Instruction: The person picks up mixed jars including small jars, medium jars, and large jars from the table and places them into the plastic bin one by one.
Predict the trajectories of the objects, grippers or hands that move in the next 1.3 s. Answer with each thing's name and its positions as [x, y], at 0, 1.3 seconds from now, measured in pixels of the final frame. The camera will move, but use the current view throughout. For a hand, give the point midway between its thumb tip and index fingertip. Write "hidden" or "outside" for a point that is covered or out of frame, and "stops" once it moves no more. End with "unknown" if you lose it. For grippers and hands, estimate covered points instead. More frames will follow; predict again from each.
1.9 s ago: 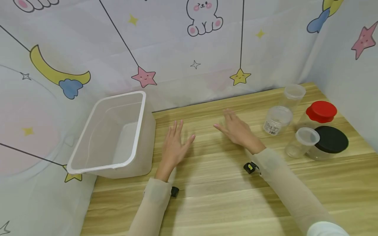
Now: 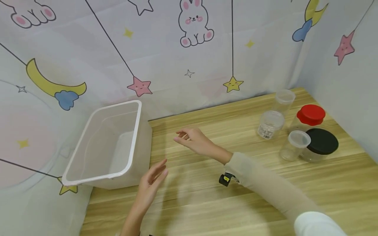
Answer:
left hand: [164, 164] [105, 186]
right hand: [172, 135] [146, 148]

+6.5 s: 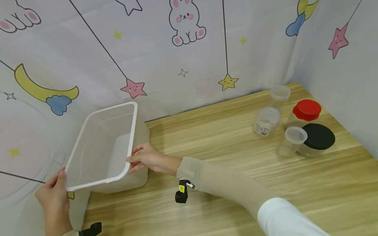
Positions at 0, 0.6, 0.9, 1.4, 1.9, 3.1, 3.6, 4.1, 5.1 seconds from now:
translucent white plastic bin: [109, 148] [110, 148] [111, 148] [112, 148] [114, 149] [116, 148] [118, 148] [119, 148] [122, 148]
left hand: [65, 166] [67, 166] [68, 166] [69, 166] [71, 167] [73, 167] [75, 166] [76, 166] [79, 168]
right hand: [125, 157] [128, 156] [129, 157] [131, 156] [133, 156] [136, 155] [138, 155] [140, 156] [143, 156]

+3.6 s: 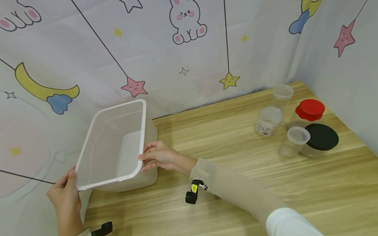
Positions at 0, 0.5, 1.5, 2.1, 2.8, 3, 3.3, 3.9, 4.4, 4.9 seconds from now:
translucent white plastic bin: [118, 147] [119, 147] [122, 147] [123, 147] [125, 147] [126, 147] [127, 147] [129, 147] [130, 146] [132, 146]
left hand: [75, 165] [77, 165] [79, 167] [81, 166] [82, 167] [82, 167] [83, 166] [86, 166] [88, 166] [89, 167]
right hand: [138, 155] [140, 155] [143, 156] [145, 156] [147, 155] [147, 156] [148, 156] [150, 156] [152, 156] [154, 156]

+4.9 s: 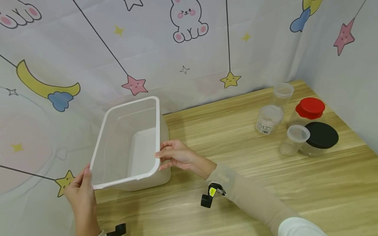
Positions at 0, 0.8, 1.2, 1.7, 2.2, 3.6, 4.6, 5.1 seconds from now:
translucent white plastic bin: [132, 144] [135, 145] [136, 144] [137, 145] [138, 145] [143, 145] [146, 145] [148, 144]
left hand: [90, 164] [92, 165] [93, 165] [93, 165] [95, 165] [101, 165] [103, 165] [104, 164]
right hand: [155, 154] [158, 153] [159, 153] [160, 153] [162, 153] [167, 154] [171, 154] [173, 154]

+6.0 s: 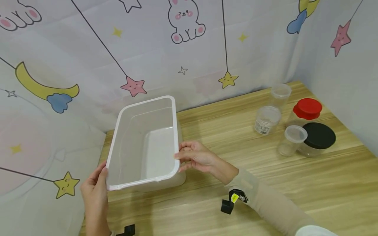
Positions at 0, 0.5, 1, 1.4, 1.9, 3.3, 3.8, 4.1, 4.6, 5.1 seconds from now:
translucent white plastic bin: [148, 144] [148, 144] [150, 144] [151, 143] [153, 143] [156, 143] [159, 143] [160, 143] [164, 143] [166, 143]
left hand: [105, 162] [105, 162] [106, 161] [108, 161] [110, 162] [114, 162] [116, 162] [118, 162] [121, 162] [124, 162]
right hand: [173, 154] [173, 154] [175, 154] [176, 153] [179, 153] [183, 153] [185, 152] [188, 152] [191, 152] [194, 152]

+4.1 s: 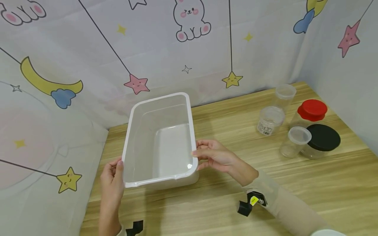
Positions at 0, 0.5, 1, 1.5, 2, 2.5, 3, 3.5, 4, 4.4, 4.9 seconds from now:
translucent white plastic bin: [163, 142] [166, 141] [169, 141] [172, 141] [173, 141] [176, 141] [177, 141] [179, 141] [181, 141] [183, 140] [185, 140]
left hand: [120, 159] [123, 159] [126, 159] [129, 159] [131, 159] [133, 159] [135, 159] [136, 159] [138, 159] [139, 160] [141, 159]
right hand: [190, 151] [193, 150] [197, 151] [200, 151] [201, 151] [204, 151] [206, 151] [208, 151] [210, 151] [213, 151] [214, 151]

